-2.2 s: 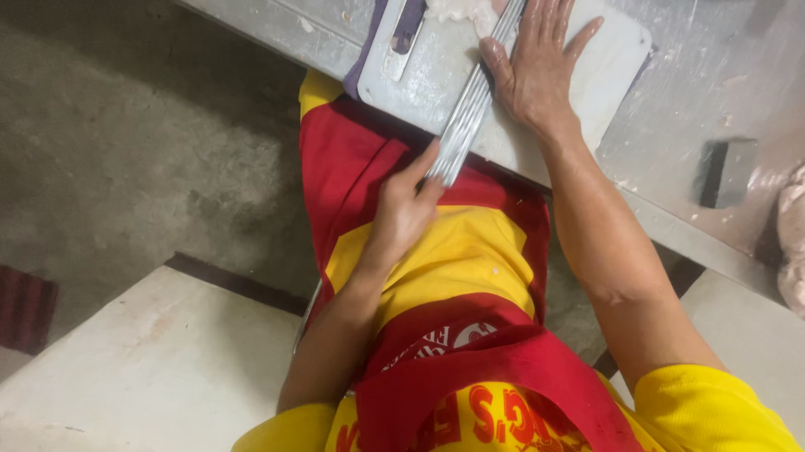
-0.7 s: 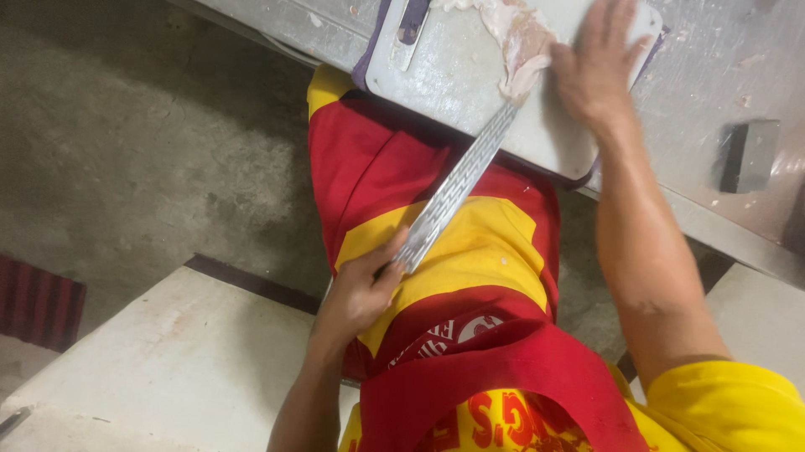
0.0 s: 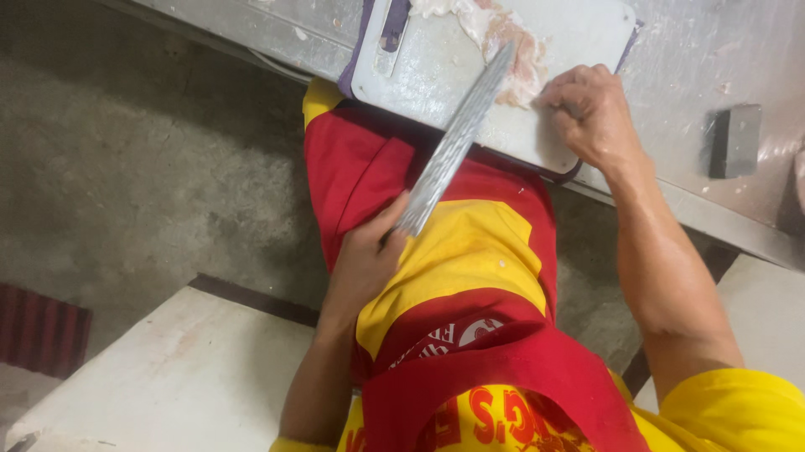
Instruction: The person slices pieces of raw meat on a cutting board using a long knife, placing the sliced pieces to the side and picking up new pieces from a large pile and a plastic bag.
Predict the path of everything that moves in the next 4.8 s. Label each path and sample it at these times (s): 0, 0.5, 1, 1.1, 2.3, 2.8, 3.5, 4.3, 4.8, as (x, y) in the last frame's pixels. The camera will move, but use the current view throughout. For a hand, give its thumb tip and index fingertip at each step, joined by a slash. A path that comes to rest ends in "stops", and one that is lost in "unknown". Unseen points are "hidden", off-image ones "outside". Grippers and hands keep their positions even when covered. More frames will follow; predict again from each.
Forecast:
long steel knife: (447, 161) (392, 133) (384, 138) (388, 135) (447, 131) (496, 141) (505, 124) (491, 155) (478, 174)
wide fatty piece of raw meat: (509, 50) (482, 27) hidden hidden hidden hidden hidden hidden hidden
small pink and white meat piece: hidden hidden hidden hidden (535, 51) (538, 82) (534, 61) (536, 63) (527, 62)
left hand: (399, 229)/(401, 191) (387, 207)/(377, 170) (382, 214)/(369, 176) (382, 213)/(369, 175) (419, 217)/(413, 175) (449, 210)/(454, 171) (466, 186)/(469, 151) (443, 223)/(448, 185) (438, 232)/(442, 193)
right hand: (556, 111)/(543, 107) (491, 26)/(497, 22) outside outside (559, 55)/(546, 64) (554, 119)/(558, 120) (527, 152)/(546, 95) (525, 150)/(546, 95) (545, 78)/(588, 28)

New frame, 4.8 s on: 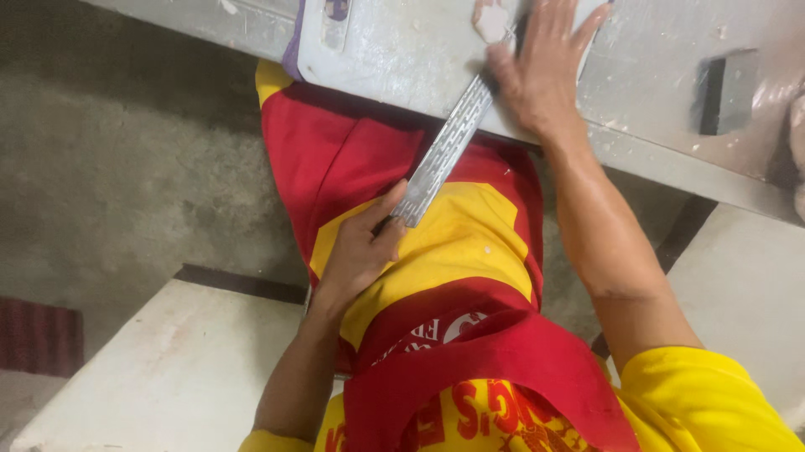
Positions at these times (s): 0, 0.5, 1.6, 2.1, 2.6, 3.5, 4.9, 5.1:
long steel knife: (440, 158) (480, 119) (462, 191) (439, 192) (326, 125) (412, 91) (416, 168) (408, 178)
small pink and white meat piece: (492, 23) (496, 26) (509, 44) (498, 23) hidden hidden hidden hidden
thin strip of raw meat: hidden hidden hidden hidden hidden (460, 44) (459, 30) (466, 28)
left hand: (402, 225)/(405, 182) (448, 176)/(452, 138) (405, 269)/(418, 226) (370, 272)/(410, 234) (314, 236)/(307, 198) (367, 164)/(367, 122) (376, 237)/(376, 198) (361, 261)/(361, 221)
right hand: (508, 43)/outside (487, 44)/outside (601, 10)/outside (485, 39)/(499, 8) unknown

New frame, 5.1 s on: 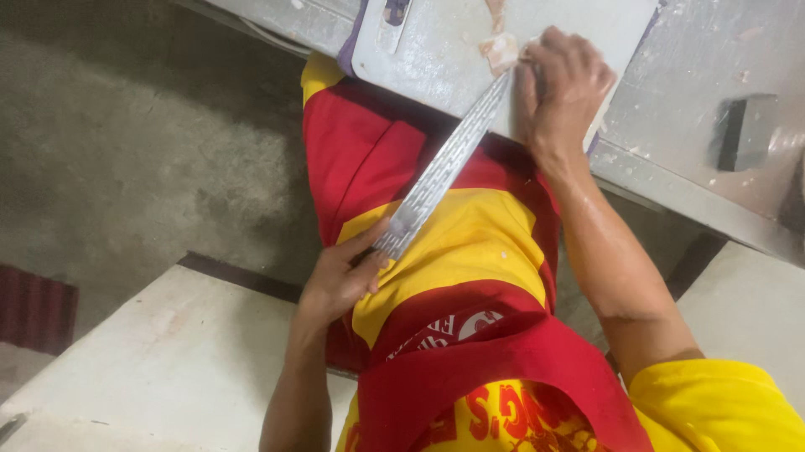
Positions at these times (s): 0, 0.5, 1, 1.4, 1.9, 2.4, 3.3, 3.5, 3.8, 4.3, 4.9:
long steel knife: (434, 182) (376, 141) (360, 130) (340, 128) (368, 104) (407, 112) (436, 106) (436, 118) (434, 173) (407, 122) (437, 71)
small pink meat piece: hidden hidden outside outside (474, 4) (461, 13) (467, 12) (470, 10) (483, 15) (469, 21) (475, 39)
left hand: (382, 258)/(384, 220) (354, 234)/(350, 194) (348, 225)/(339, 186) (340, 221)/(328, 183) (358, 213)/(348, 169) (389, 199)/(383, 156) (413, 188)/(406, 147) (410, 198)/(406, 157) (401, 245)/(400, 204) (381, 215)/(378, 171) (418, 149)/(415, 104)
right hand: (518, 69)/(533, 43) outside outside outside outside (461, 83)/(462, 18) (450, 89)/(471, 16) (451, 88)/(476, 13) (479, 61)/(496, 0) (473, 50)/outside (459, 59)/outside

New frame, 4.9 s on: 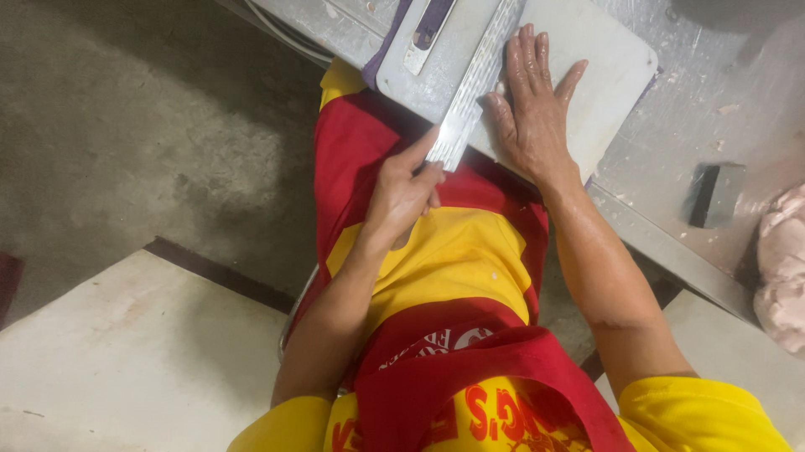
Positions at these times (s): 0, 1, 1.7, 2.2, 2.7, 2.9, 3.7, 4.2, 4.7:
long steel knife: (469, 100) (486, 93) (457, 193) (431, 223) (408, 149) (406, 132) (402, 129) (412, 125) (461, 77)
small pink meat piece: (503, 78) hidden (520, 88) (531, 97) hidden hidden hidden hidden hidden
left hand: (440, 167)/(441, 126) (453, 156)/(455, 120) (401, 264)/(408, 227) (371, 286)/(382, 250) (378, 229)/(378, 186) (380, 224)/(381, 179) (377, 210)/(374, 170) (388, 204)/(384, 166) (428, 165)/(425, 128)
right hand: (488, 93)/(516, 38) (482, 98)/(522, 38) (547, 70)/(563, 62) (559, 80)/(552, 89) unknown

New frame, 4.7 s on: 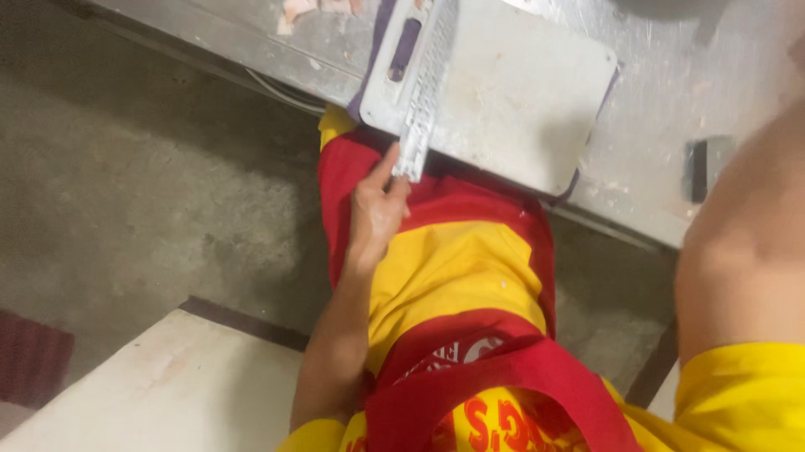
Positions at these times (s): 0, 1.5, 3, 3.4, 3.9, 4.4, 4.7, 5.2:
long steel knife: (424, 100) (548, 160) (489, 122) (537, 162) (533, 215) (541, 223) (467, 143) (382, 128)
left hand: (408, 183)/(401, 150) (487, 212)/(498, 177) (463, 191)/(455, 156) (489, 214)/(490, 183) (469, 256)/(479, 224) (477, 257)/(491, 226) (417, 203)/(418, 165) (356, 199)/(346, 167)
right hand: (708, 3)/(696, 20) (567, 146)/(559, 135) (615, 184)/(616, 181) (615, 184)/(608, 182) (634, 193)/(609, 188) (589, 191)/(585, 182) (791, 240)/(770, 232) outside

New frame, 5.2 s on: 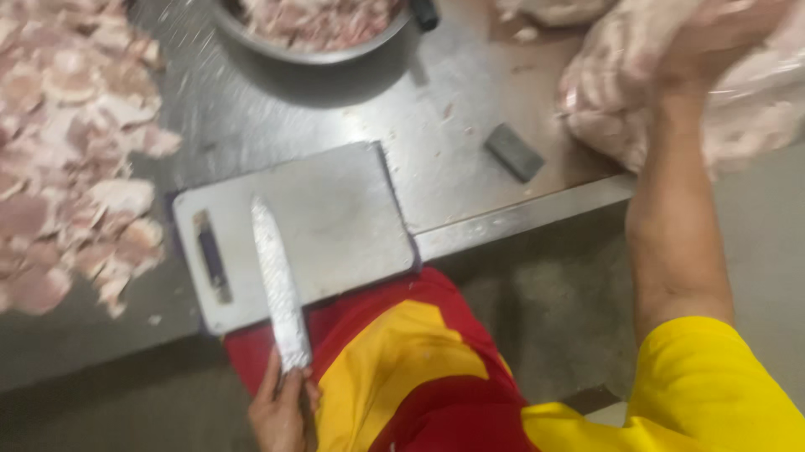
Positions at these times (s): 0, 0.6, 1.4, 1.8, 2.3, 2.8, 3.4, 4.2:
long steel knife: (283, 301) (294, 295) (315, 305) (347, 289) (324, 302) (292, 305) (302, 306) (328, 322)
rounded slice of raw meat: hidden hidden hidden (199, 173) (181, 175) (248, 191) (299, 231) (294, 223)
left hand: (298, 373)/(280, 350) (311, 369)/(293, 344) (335, 371)/(319, 345) (362, 351)/(348, 320) (345, 358)/(331, 332) (336, 365)/(316, 338) (338, 367)/(312, 347) (356, 392)/(331, 359)
right hand: outside (524, 0)/outside (621, 56)/(624, 47) (336, 117)/(327, 90) (194, 180)/(184, 178) (271, 189)/(241, 200) (306, 237)/(273, 213) (288, 248)/(275, 190)

